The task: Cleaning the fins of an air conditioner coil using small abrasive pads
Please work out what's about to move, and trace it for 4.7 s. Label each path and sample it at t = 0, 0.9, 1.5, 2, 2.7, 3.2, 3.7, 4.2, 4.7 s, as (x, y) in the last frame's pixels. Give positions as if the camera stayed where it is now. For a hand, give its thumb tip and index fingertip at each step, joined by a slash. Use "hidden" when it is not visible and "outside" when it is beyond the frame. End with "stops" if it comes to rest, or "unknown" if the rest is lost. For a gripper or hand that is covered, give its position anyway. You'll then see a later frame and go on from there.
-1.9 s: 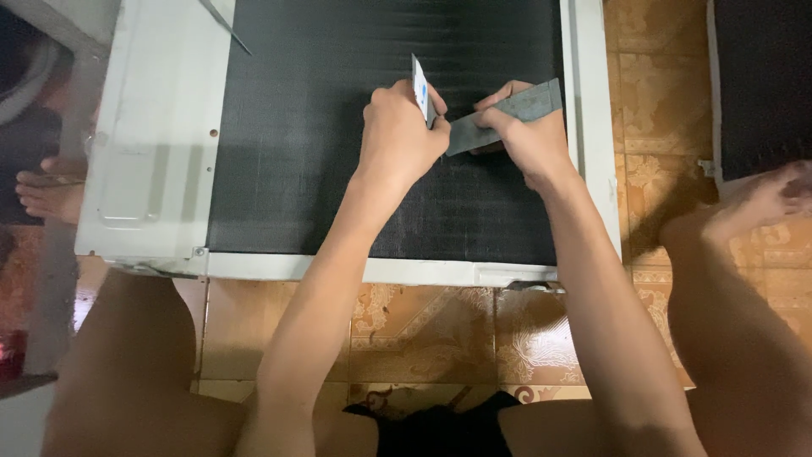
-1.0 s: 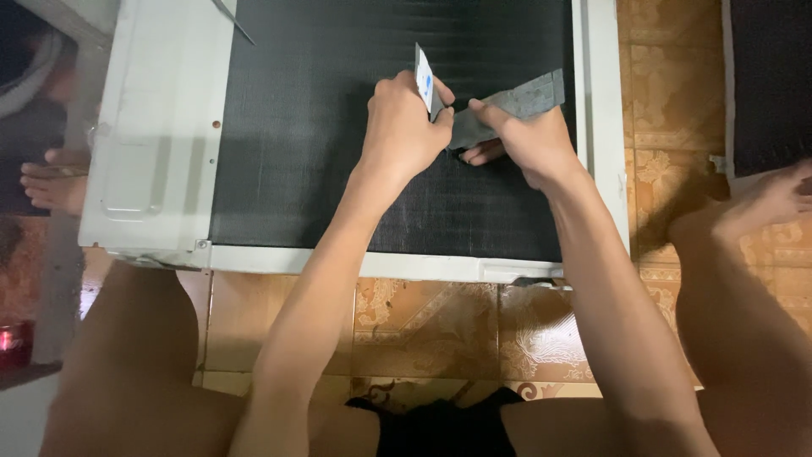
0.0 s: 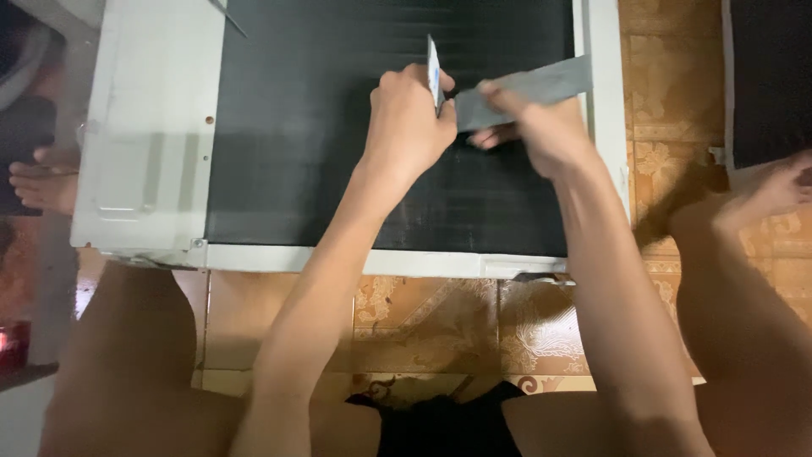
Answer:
grey metal scraper with white and blue label: (434, 76) (415, 61) (432, 60) (431, 58) (404, 38) (424, 48) (415, 51) (433, 78) (438, 81)
plain grey metal scraper: (523, 93) (547, 69) (538, 73) (540, 72) (552, 60) (536, 70) (578, 58) (544, 80) (534, 86)
left hand: (443, 106)/(442, 92) (448, 58)/(442, 39) (480, 84)/(470, 38) (482, 83)/(474, 38) (438, 37)/(450, 0) (453, 40)/(470, 12) (444, 51)/(456, 25) (455, 86)/(459, 71) (458, 92)/(464, 76)
right hand: (493, 89)/(489, 90) (529, 47)/(531, 62) (517, 58)/(516, 52) (519, 54)/(511, 60) (538, 47)/(521, 30) (508, 64)/(502, 48) (555, 51)/(548, 29) (504, 75)/(518, 67) (498, 79)/(520, 76)

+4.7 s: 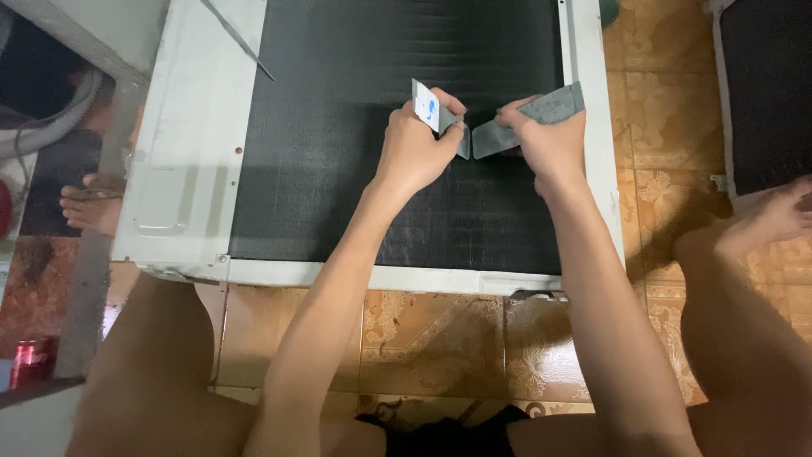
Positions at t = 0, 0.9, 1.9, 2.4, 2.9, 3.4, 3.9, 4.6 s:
right hand: (495, 116)/(515, 112) (502, 118)/(502, 113) (499, 120)/(501, 114) stops

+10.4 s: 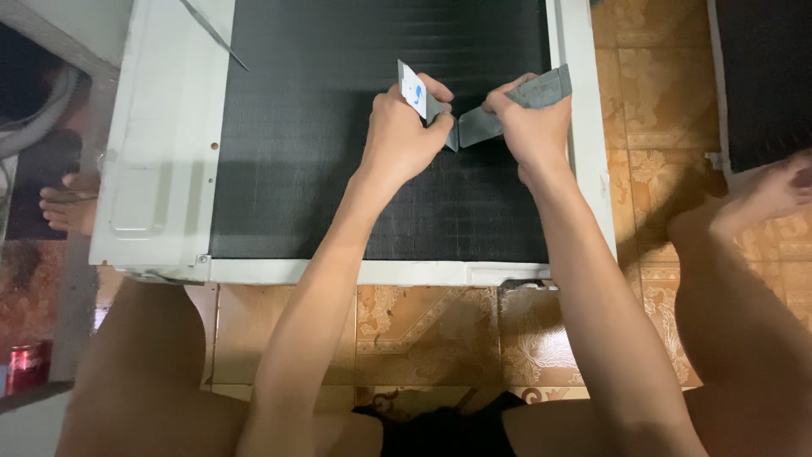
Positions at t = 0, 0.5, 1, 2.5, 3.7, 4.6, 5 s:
grey metal scraper with white and blue label: (428, 105) (429, 106) hidden (423, 86) (422, 95) (395, 85) (409, 99)
plain grey metal scraper: (515, 105) (512, 106) (512, 103) outside (798, 287) (609, 111) (537, 117)
left hand: (443, 116)/(445, 103) (442, 117)/(446, 103) (442, 113)/(447, 102) (444, 66)/(449, 43) (425, 80)/(449, 37) (415, 77)/(420, 77) (440, 127)/(425, 96)
right hand: (492, 104)/(496, 106) (492, 103)/(496, 106) (491, 96)/(497, 99) (804, 100)/(794, 93) outside (586, 88)/(568, 105) (501, 149)/(506, 103)

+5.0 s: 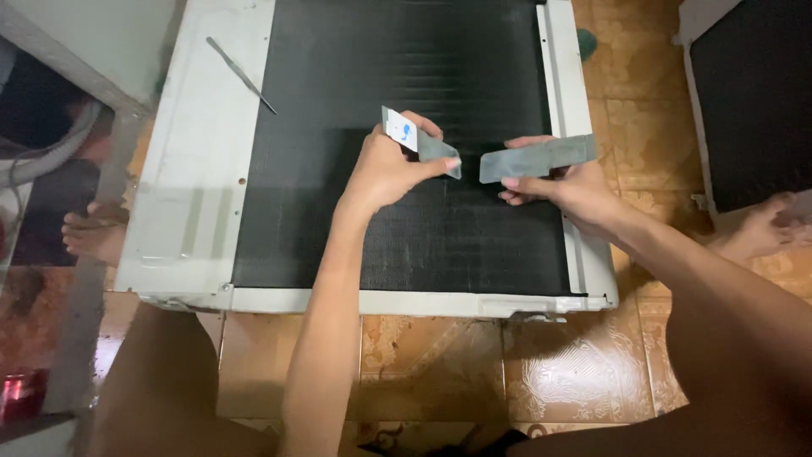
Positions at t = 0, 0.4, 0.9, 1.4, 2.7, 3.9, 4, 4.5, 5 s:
grey metal scraper with white and blue label: (421, 142) (428, 151) (429, 146) stops
plain grey metal scraper: (538, 159) (532, 159) (519, 155) stops
left hand: (449, 167)/(435, 139) (449, 190)/(448, 146) (448, 187)/(445, 135) (447, 187)/(445, 134) (449, 186)/(450, 147) stops
right hand: (506, 187)/(509, 146) (504, 189)/(508, 147) (495, 189)/(498, 149) stops

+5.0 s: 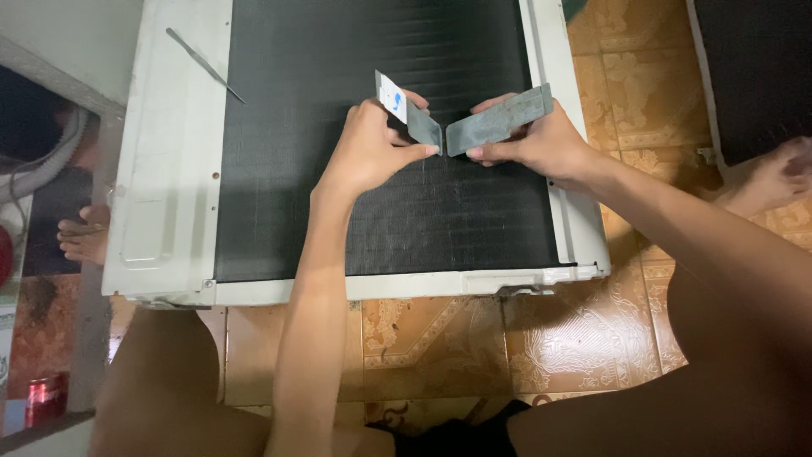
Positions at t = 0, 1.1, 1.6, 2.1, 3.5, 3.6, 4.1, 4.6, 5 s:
grey metal scraper with white and blue label: (409, 112) (413, 109) (422, 105) (415, 109) (382, 117) stops
plain grey metal scraper: (500, 119) (497, 120) (497, 121) (499, 122) (485, 139) stops
left hand: (427, 151)/(425, 108) (427, 148)/(427, 107) (433, 148)/(432, 105) (431, 148)/(424, 105) (402, 162)/(400, 117) (401, 156)/(400, 112) (402, 152)/(399, 110) (416, 155)/(394, 114) (411, 155)/(400, 114)
right hand: (476, 159)/(478, 115) (475, 159)/(476, 119) (477, 159)/(477, 118) (477, 159)/(478, 118) (460, 172)/(462, 131) stops

